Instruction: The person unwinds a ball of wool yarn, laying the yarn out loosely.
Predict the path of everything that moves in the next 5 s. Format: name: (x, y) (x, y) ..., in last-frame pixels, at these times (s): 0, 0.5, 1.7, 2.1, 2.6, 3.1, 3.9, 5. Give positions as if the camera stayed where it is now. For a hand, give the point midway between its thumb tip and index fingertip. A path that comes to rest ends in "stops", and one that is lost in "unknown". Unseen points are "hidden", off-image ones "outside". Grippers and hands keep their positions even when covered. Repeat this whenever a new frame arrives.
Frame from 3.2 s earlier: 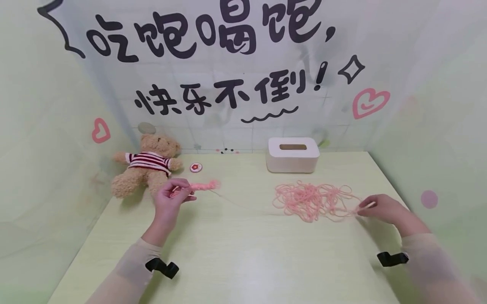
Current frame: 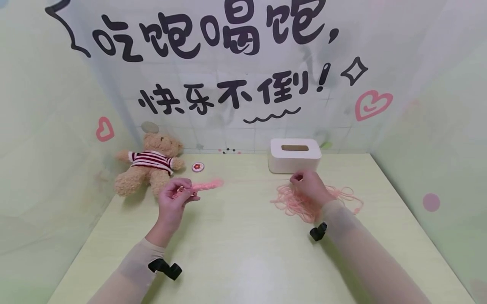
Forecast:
small pink yarn skein: (200, 187) (219, 191) (219, 192) (217, 192) (201, 184) (188, 177) (208, 186) (219, 192)
left hand: (191, 189) (210, 193) (213, 194) (210, 193) (195, 185) (182, 178) (203, 187) (213, 192)
right hand: (292, 181) (252, 193) (283, 195) (303, 194) (333, 203) (355, 215) (294, 206) (252, 189)

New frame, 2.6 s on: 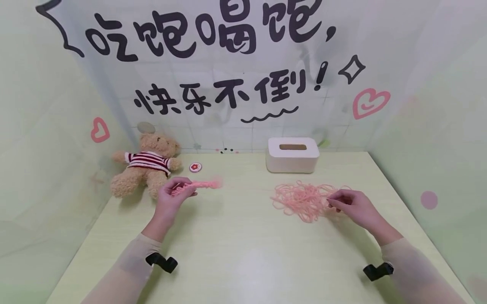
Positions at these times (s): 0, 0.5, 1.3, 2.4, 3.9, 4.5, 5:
small pink yarn skein: (198, 185) (185, 178) (205, 187) (216, 193) (201, 189) (192, 187) (183, 184)
loose pink yarn pile: (309, 200) (314, 202) (321, 200) (321, 200) (314, 204) (315, 205) (318, 204)
left hand: (193, 186) (179, 179) (201, 187) (211, 193) (195, 191) (188, 188) (180, 186)
right hand: (331, 203) (353, 214) (292, 206) (249, 190) (329, 188) (347, 178) (371, 179)

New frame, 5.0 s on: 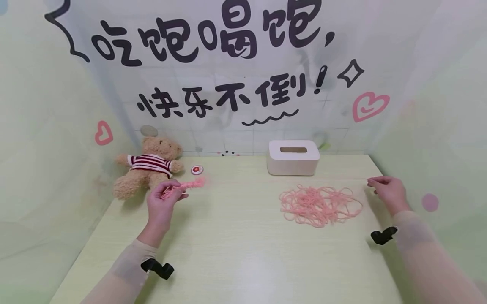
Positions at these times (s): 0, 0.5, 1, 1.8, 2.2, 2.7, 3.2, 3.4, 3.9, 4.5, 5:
small pink yarn skein: (185, 186) (199, 191) (205, 195) (215, 196) (218, 195) (215, 196) (208, 195) (202, 191) (186, 182) (197, 183) (215, 192)
left hand: (182, 187) (195, 192) (200, 195) (210, 196) (213, 195) (212, 197) (204, 194) (198, 191) (183, 182) (192, 185) (210, 191)
right hand: (371, 181) (364, 186) (337, 180) (254, 200) (244, 206) (262, 201) (287, 202) (296, 206) (320, 220) (317, 223) (270, 211)

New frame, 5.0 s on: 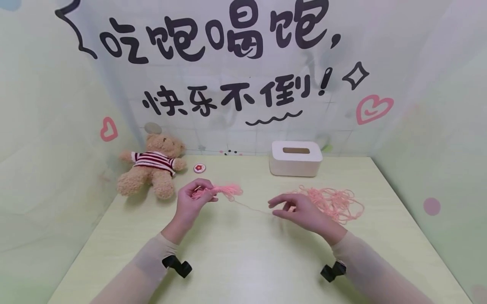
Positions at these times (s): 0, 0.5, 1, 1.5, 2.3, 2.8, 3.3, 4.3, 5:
small pink yarn skein: (218, 190) (228, 192) (222, 193) (209, 189) (187, 180) (182, 179) (188, 179) (220, 193) (223, 194)
loose pink yarn pile: (324, 203) (324, 203) (324, 203) (324, 204) (315, 206) (315, 206) (314, 204) (323, 202) (323, 202)
left hand: (213, 189) (222, 191) (219, 190) (206, 187) (185, 180) (177, 178) (182, 181) (215, 192) (218, 192)
right hand: (273, 210) (243, 206) (258, 203) (284, 196) (322, 197) (338, 184) (328, 180) (275, 211) (264, 210)

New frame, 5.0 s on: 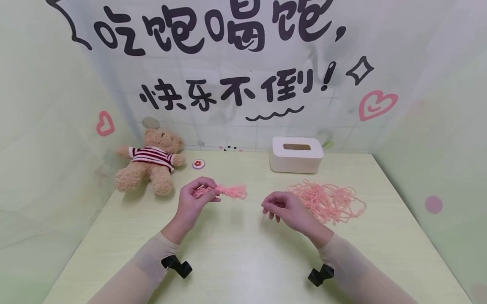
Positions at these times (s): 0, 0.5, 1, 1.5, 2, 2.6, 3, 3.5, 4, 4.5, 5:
small pink yarn skein: (222, 192) (201, 184) (182, 179) (177, 175) (200, 186) (218, 190) (216, 189) (207, 190) (197, 184) (187, 185) (186, 176)
left hand: (217, 190) (200, 184) (179, 175) (173, 174) (196, 187) (213, 189) (212, 188) (205, 188) (195, 186) (183, 181) (181, 177)
right hand: (264, 208) (294, 209) (312, 217) (315, 224) (275, 215) (239, 201) (245, 210) (269, 209) (293, 212) (313, 221) (318, 231)

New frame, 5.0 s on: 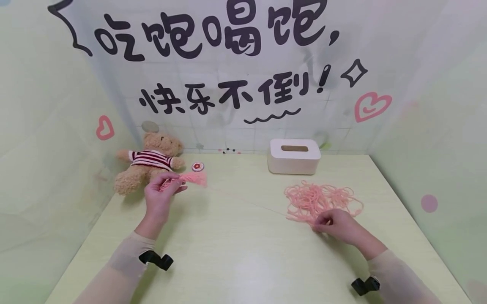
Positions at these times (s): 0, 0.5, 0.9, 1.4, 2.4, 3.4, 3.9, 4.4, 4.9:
small pink yarn skein: (185, 178) (208, 187) (225, 194) (230, 195) (227, 194) (223, 196) (211, 193) (204, 193) (191, 182)
left hand: (180, 179) (205, 189) (221, 196) (231, 198) (225, 193) (217, 198) (204, 195) (196, 192) (185, 182)
right hand: (316, 230) (278, 216) (242, 197) (238, 192) (240, 197) (257, 190) (279, 182) (304, 195) (321, 222)

